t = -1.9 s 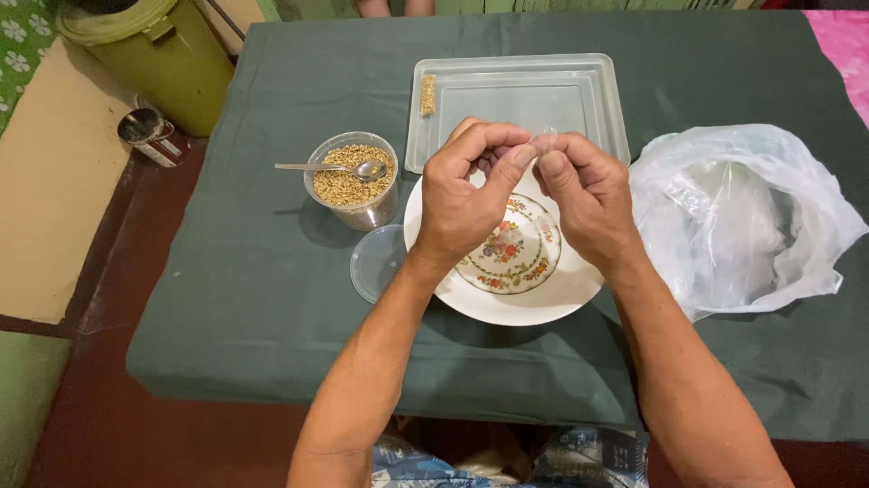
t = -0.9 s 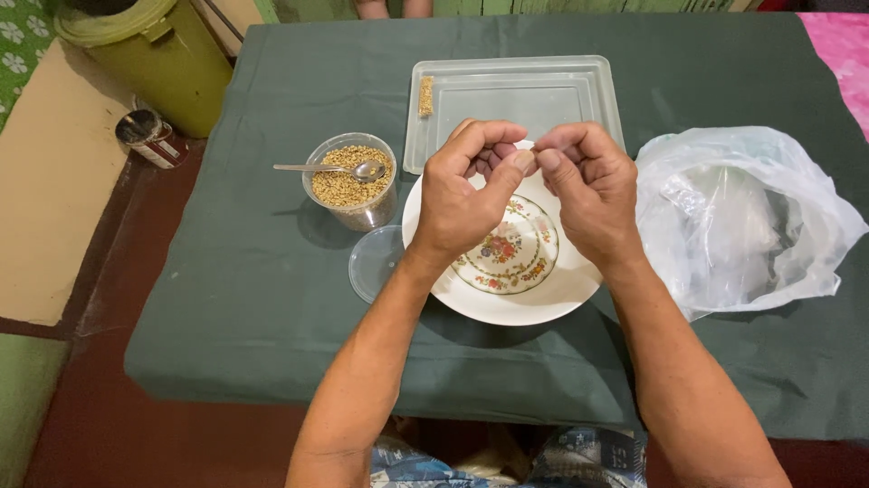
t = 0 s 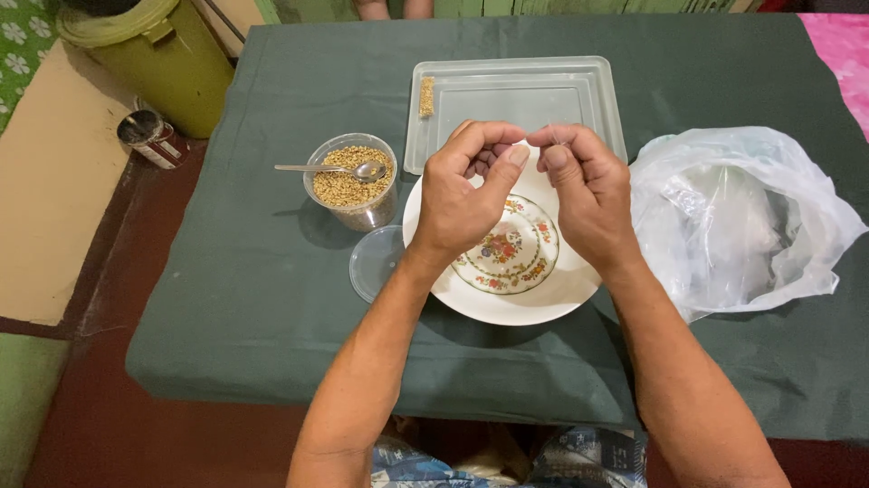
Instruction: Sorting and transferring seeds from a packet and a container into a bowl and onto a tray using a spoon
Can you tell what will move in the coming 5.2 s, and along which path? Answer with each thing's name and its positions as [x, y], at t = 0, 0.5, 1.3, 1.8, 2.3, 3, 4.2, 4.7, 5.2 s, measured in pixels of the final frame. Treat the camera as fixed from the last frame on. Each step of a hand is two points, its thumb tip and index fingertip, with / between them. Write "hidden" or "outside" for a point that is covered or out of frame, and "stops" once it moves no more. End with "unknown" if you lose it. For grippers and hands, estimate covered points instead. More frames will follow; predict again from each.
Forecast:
small clear plastic packet: [538, 146] [532, 156] [526, 161] [526, 161] [521, 163] [510, 171] [516, 158] [521, 156] [527, 157]
left hand: [522, 148]/[522, 135] [518, 152]/[521, 158] [500, 157]/[509, 161] [509, 157]/[516, 159] [498, 156]/[510, 158] [490, 161]/[499, 166] [488, 156]/[499, 159] [304, 127]/[286, 113] [300, 158]/[294, 162]
right hand: [553, 146]/[533, 139] [540, 157]/[530, 139] [532, 162]/[522, 147] [531, 162]/[523, 149] [510, 179]/[520, 147] [514, 174]/[508, 161] [532, 161]/[515, 159] [529, 160]/[514, 157] [538, 153]/[521, 153]

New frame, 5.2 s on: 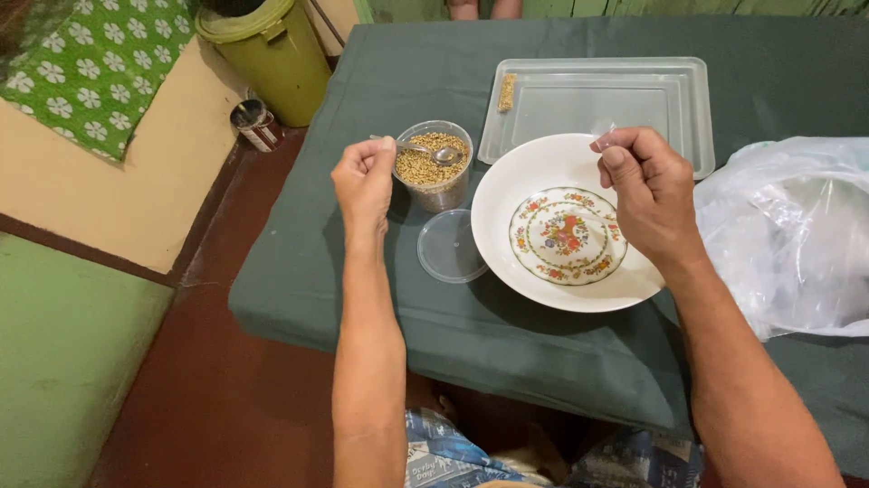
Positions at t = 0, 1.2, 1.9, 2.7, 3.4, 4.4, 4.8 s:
small metal spoon: [417, 148] [400, 126] [412, 136] [411, 125] [535, 95] [575, 78] [600, 67]
left hand: [388, 138]/[382, 142] [381, 106]/[388, 114] [393, 121]/[405, 129] [390, 115]/[400, 115] [513, 63]/[525, 80] [570, 38]/[568, 67] [605, 22]/[596, 48]

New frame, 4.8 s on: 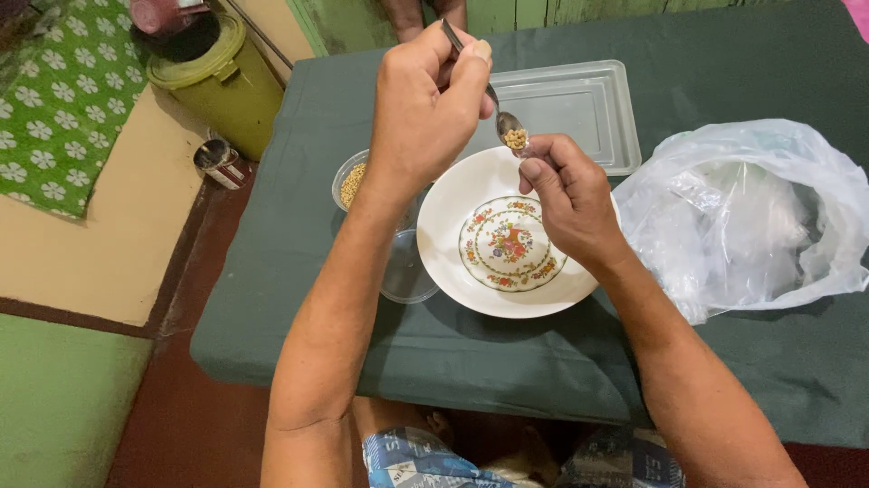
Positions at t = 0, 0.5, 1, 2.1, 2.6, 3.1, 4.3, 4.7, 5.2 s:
small metal spoon: [489, 89] [504, 80] [503, 86] [488, 73] [377, 108] [370, 129] [416, 145] [406, 146] [320, 145]
small clear plastic packet: [523, 157] [524, 154] [519, 157] [532, 147] [534, 146] [519, 153] [506, 171] [505, 169] [512, 167]
left hand: [480, 50]/[478, 74] [496, 35]/[488, 66] [499, 42]/[488, 70] [481, 34]/[479, 60] [350, 80]/[367, 95] [339, 112]/[358, 118] [383, 138]/[404, 137] [375, 137]/[396, 139] [287, 135]/[307, 137]
right hand: [531, 162]/[522, 156] [530, 160]/[519, 152] [527, 163]/[516, 156] [534, 156]/[518, 149] [535, 153]/[521, 149] [523, 163]/[509, 152] [510, 173]/[500, 160] [510, 170]/[500, 161] [516, 169]/[508, 163]

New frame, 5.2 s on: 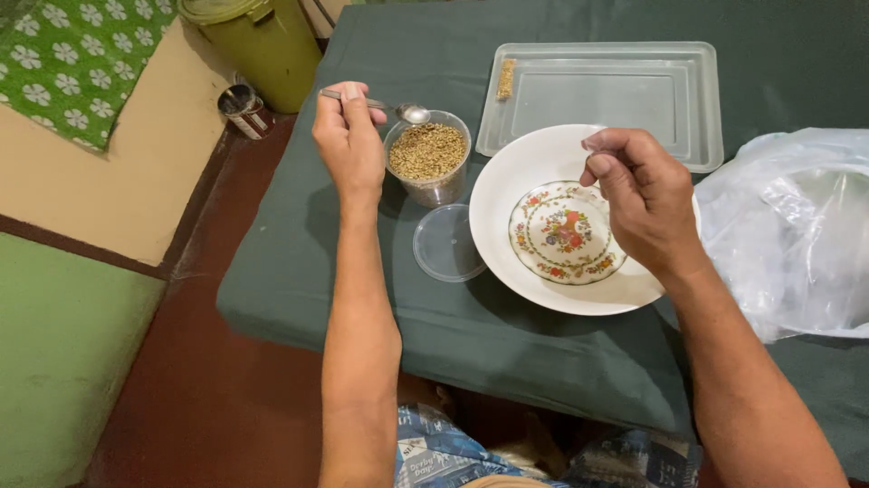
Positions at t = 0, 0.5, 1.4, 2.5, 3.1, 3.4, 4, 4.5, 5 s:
small metal spoon: [379, 104] [386, 116] [398, 121] [389, 121] [416, 104] [469, 98] [537, 93] [570, 81] [599, 72]
left hand: [347, 89]/[365, 94] [358, 95]/[374, 107] [374, 98]/[390, 113] [361, 100]/[378, 110] [377, 80]/[396, 90] [433, 59]/[451, 77] [509, 46]/[521, 76] [557, 28]/[554, 65] [600, 10]/[567, 65]

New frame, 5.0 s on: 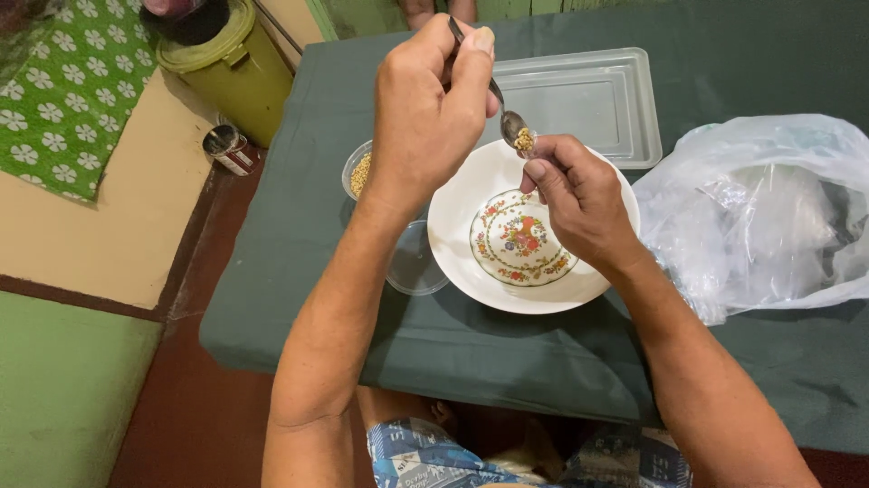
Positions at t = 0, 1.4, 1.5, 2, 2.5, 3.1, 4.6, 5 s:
small metal spoon: [494, 88] [501, 74] [497, 70] [484, 81] [442, 83] [358, 109] [353, 134] [344, 136]
small clear plastic packet: [530, 159] [530, 154] [530, 152] [531, 152] [543, 153] [560, 151] stops
left hand: [482, 36]/[466, 84] [491, 16]/[476, 65] [483, 15]/[476, 59] [462, 35]/[472, 64] [407, 41]/[427, 65] [323, 89]/[341, 101] [327, 113]/[342, 123] [317, 117]/[332, 126]
right hand: [536, 162]/[524, 163] [537, 161]/[523, 158] [537, 159]/[524, 156] [538, 159]/[525, 155] [550, 150]/[533, 148] [559, 138]/[543, 137] stops

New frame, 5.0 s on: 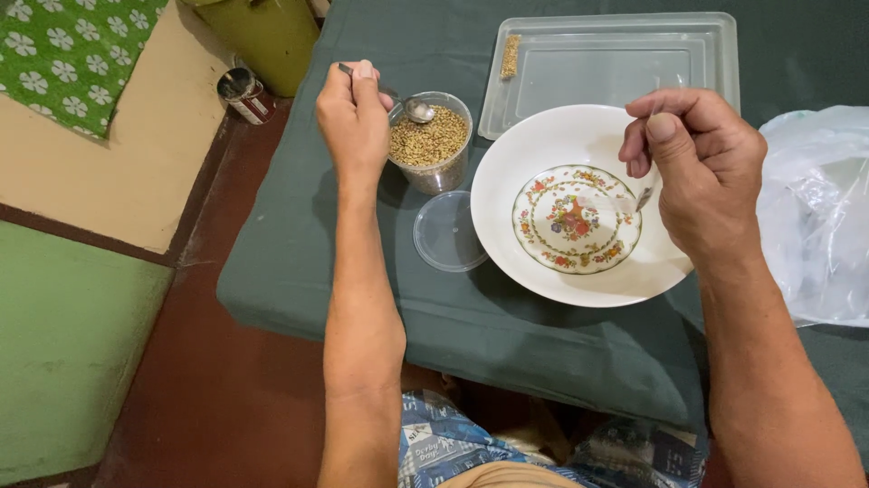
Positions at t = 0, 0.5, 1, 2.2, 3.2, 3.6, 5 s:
small metal spoon: [390, 92] [391, 94] [397, 97] [405, 88] [556, 53] [570, 48] [628, 25]
small clear plastic packet: [650, 136] [650, 135] [649, 135] [639, 126] [617, 131] stops
left hand: [362, 68]/[376, 80] [365, 69]/[381, 83] [376, 71]/[389, 86] [368, 61]/[387, 77] outside/[539, 30] outside/[555, 25] outside/[588, 17]
right hand: [655, 109]/[635, 109] [655, 109]/[634, 112] [656, 109]/[634, 111] [643, 120]/[622, 120] [624, 133]/[610, 129] stops

